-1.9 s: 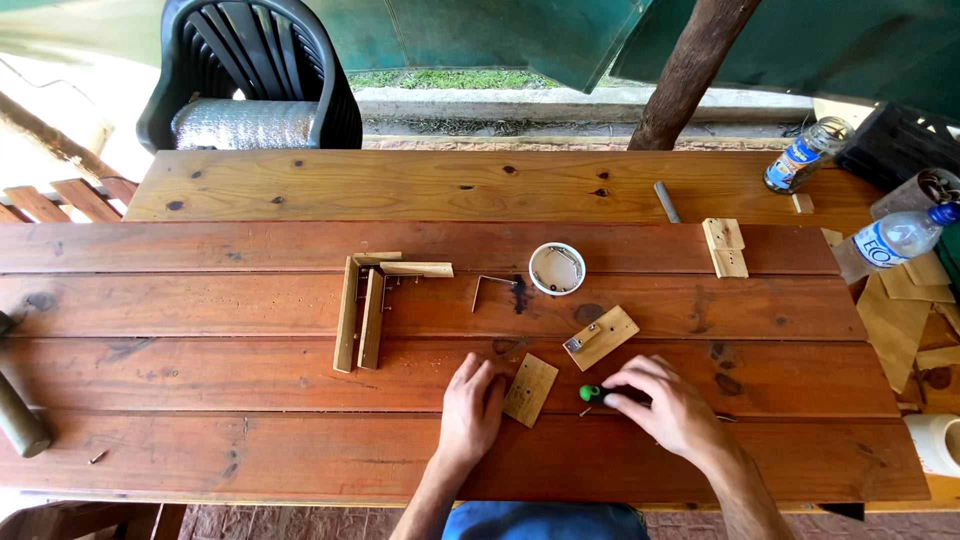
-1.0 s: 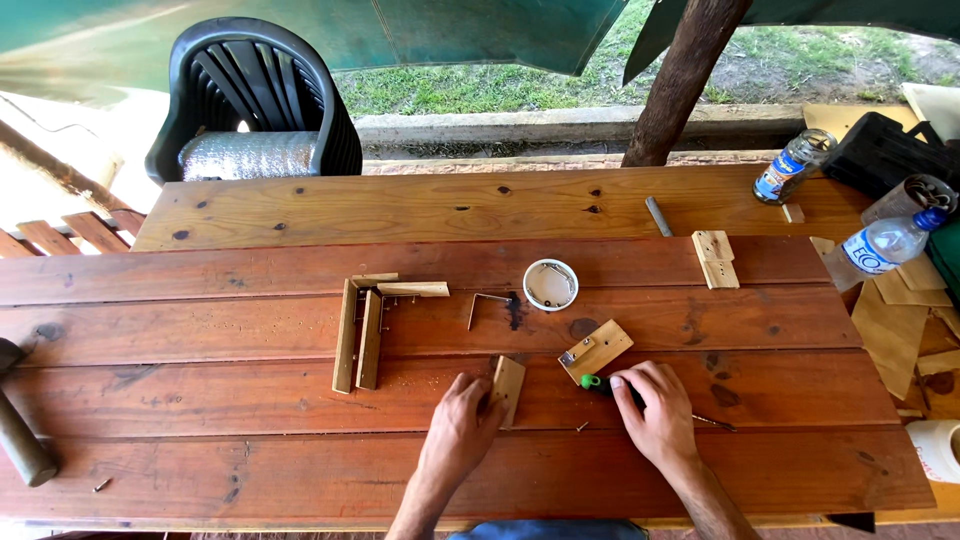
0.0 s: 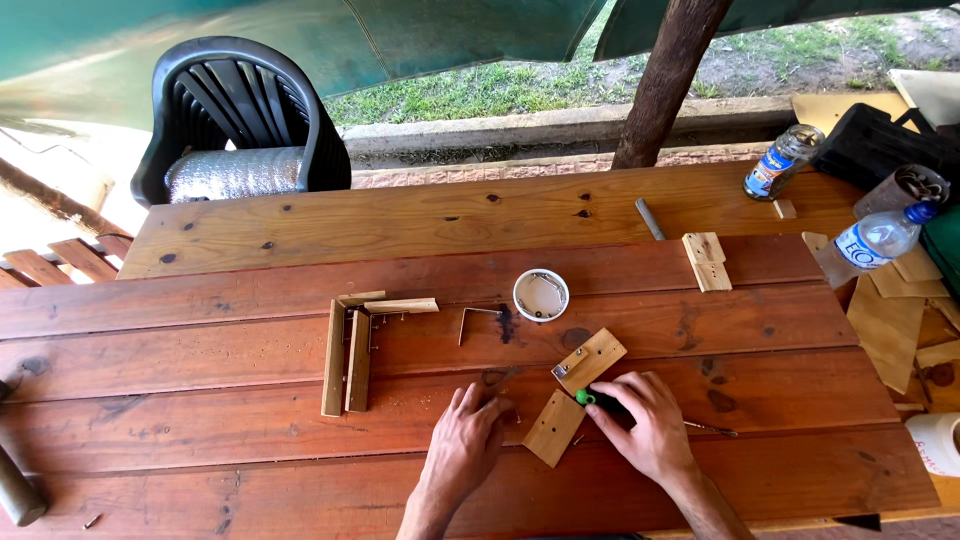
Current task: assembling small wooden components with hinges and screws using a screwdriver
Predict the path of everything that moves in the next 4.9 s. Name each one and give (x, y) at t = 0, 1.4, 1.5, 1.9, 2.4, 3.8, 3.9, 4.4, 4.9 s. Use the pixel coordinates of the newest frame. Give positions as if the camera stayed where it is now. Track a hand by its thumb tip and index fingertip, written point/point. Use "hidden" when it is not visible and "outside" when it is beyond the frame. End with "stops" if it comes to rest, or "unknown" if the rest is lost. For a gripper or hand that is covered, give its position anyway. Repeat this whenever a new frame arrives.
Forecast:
flat wooden plate with drilled holes: (554, 428) (536, 419) (525, 416) (527, 415) (530, 419) (535, 417) stops
wooden plate with metal bracket: (590, 360) (581, 359) (580, 356) (558, 362) stops
left hand: (494, 420)/(510, 414) (538, 447)/(517, 414) (529, 443)/(504, 404) (529, 442)/(506, 413) (529, 445)/(512, 416) (536, 446)/(523, 422) stops
right hand: (589, 410)/(596, 388) (568, 384)/(597, 320) (572, 372)/(589, 309) (553, 372)/(549, 349) (546, 370)/(539, 350) (547, 376)/(541, 365) stops

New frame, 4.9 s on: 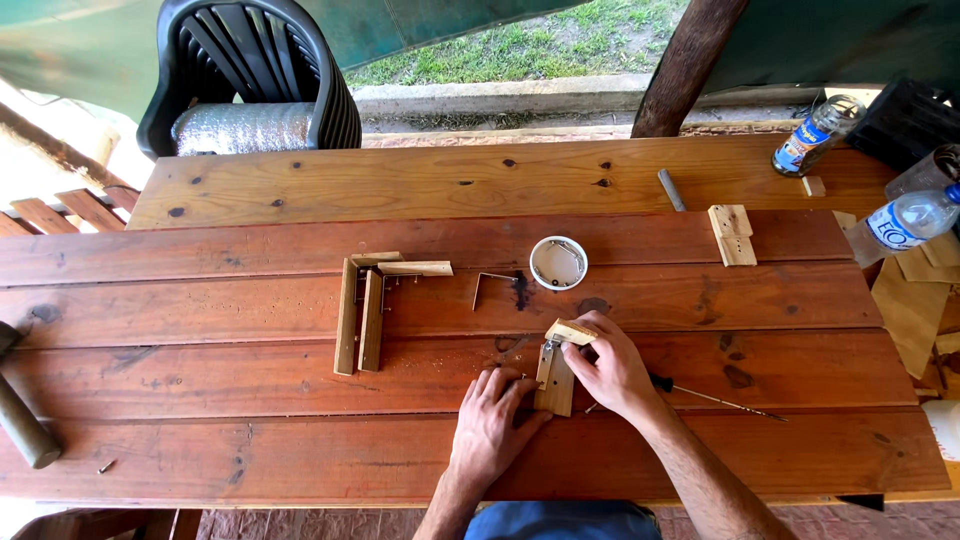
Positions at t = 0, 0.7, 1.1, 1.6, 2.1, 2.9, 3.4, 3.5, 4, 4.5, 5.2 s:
small metal screw: (516, 357) (516, 357) (516, 357) (516, 357) (516, 357) (512, 359) (547, 350) stops
left hand: (549, 410)/(533, 385) (550, 411)/(535, 382) (549, 410)/(538, 384) (549, 410)/(536, 382) (546, 408)/(539, 383) (514, 366)/(523, 359) (552, 359)/(545, 354) (550, 359)/(545, 355) (546, 359)/(546, 356) stops
right hand: (564, 343)/(560, 333) (548, 354)/(556, 334) (552, 346)/(559, 339) stops

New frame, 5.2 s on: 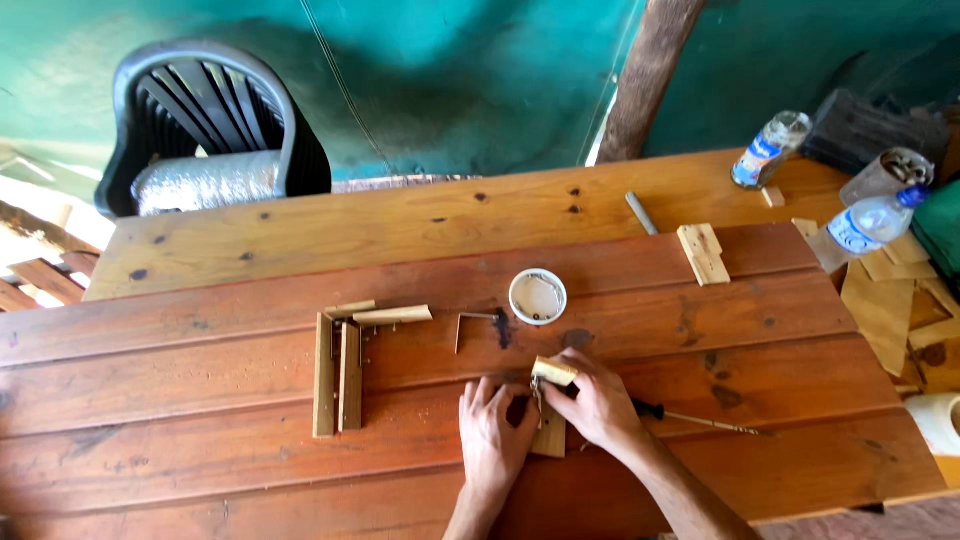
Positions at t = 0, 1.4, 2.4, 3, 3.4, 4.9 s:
green and black screwdriver: (667, 414) (611, 402) (574, 395) (566, 387) (562, 395) (555, 396)
right hand: (541, 384)/(543, 368) (632, 415)/(638, 362) (600, 406)/(574, 374) (567, 398)/(576, 360) (565, 407)/(569, 371) (573, 400)/(568, 378)

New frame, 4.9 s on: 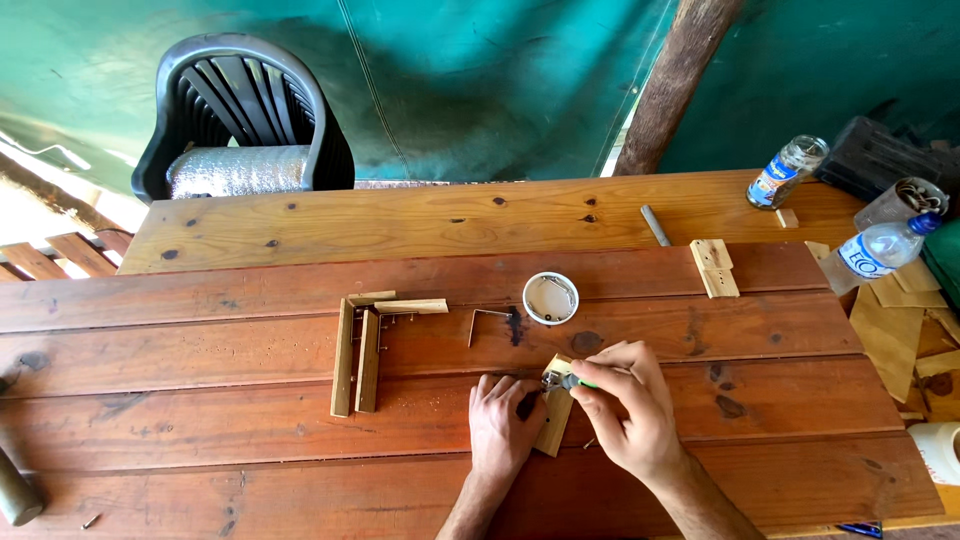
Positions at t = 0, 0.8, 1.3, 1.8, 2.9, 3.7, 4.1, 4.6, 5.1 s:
green and black screwdriver: (564, 382) (563, 376) (559, 372) (557, 374) (547, 368) (679, 408) stops
left hand: (540, 397)/(539, 390) (559, 452)/(543, 425) (567, 444)/(545, 420) (567, 441)/(544, 421) (564, 441)/(542, 422) (565, 450)/(544, 408) stops
right hand: (581, 387)/(578, 365) (590, 381)/(563, 355) (567, 391)/(555, 362) (550, 393)/(558, 363) (547, 380)/(545, 358) (632, 396)/(626, 362) (573, 454)/(594, 436) (597, 449)/(598, 441) (583, 435)/(580, 433)

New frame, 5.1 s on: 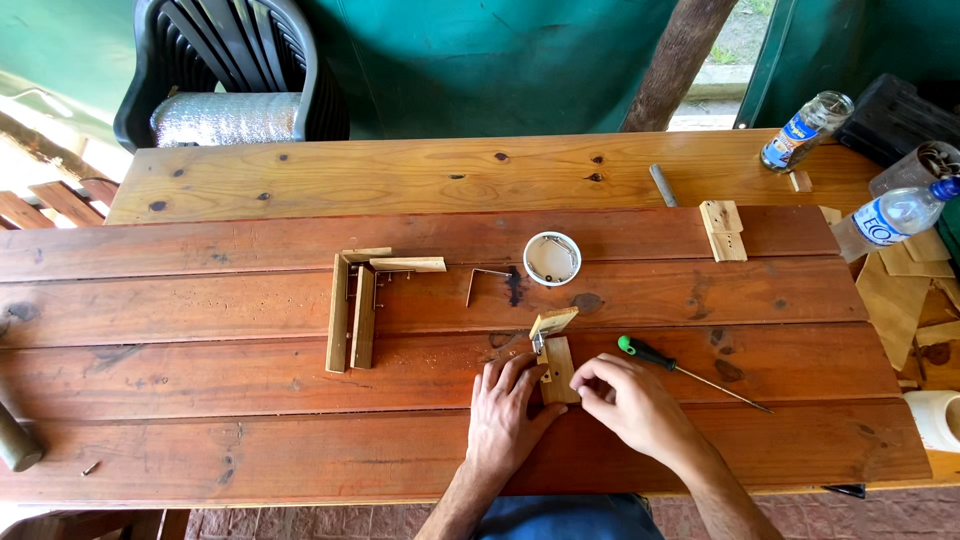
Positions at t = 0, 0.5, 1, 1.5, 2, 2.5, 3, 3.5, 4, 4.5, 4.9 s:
green and black screwdriver: (681, 369) (681, 369) (681, 369) (681, 369) (681, 369) (680, 374) (593, 362) (585, 361) (583, 362) (577, 364) (568, 367)
small metal screw: (578, 390) (551, 379) stops
left hand: (562, 406)/(543, 365) (570, 404)/(542, 367) (564, 405)/(546, 359) (544, 388)/(545, 372) (545, 383)/(540, 375) stops
right hand: (580, 394)/(577, 392) (556, 381)/(564, 376) (554, 373)/(546, 372) (555, 377)/(557, 380) (556, 376)/(562, 377) (630, 360)/(630, 335) (625, 369)/(629, 326) (620, 365)/(612, 326) (620, 369)/(612, 328) (595, 375)/(600, 338) (610, 370)/(579, 352)

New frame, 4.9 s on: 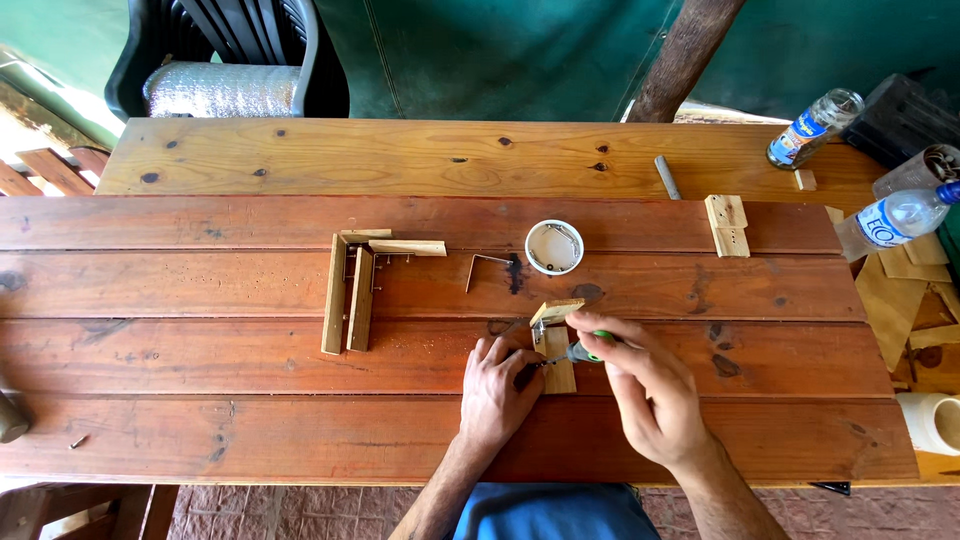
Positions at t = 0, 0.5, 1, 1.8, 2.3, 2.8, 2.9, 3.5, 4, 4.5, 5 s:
green and black screwdriver: (571, 354) (579, 350) (571, 353) (566, 351) (568, 343) (583, 342) (583, 339) (578, 348) (574, 341) (577, 334) (572, 345)
left hand: (540, 367)/(540, 360) (539, 368)/(539, 358) (543, 367)/(540, 358) (550, 374)/(542, 347) (563, 401)/(539, 351) (569, 399)/(538, 357) (569, 398)/(537, 359) (573, 397)/(533, 362) (573, 398)/(536, 363) (576, 393)/(536, 364) (568, 399)/(539, 357)
right hand: (613, 358)/(583, 339) (635, 341)/(606, 323) (614, 349)/(594, 320) (590, 354)/(591, 329) (595, 358)/(591, 324) (600, 339)/(605, 332) (620, 350)/(624, 316) (583, 370)/(578, 333) (585, 364)/(580, 337) (573, 344)/(596, 323) (574, 373)/(564, 334)

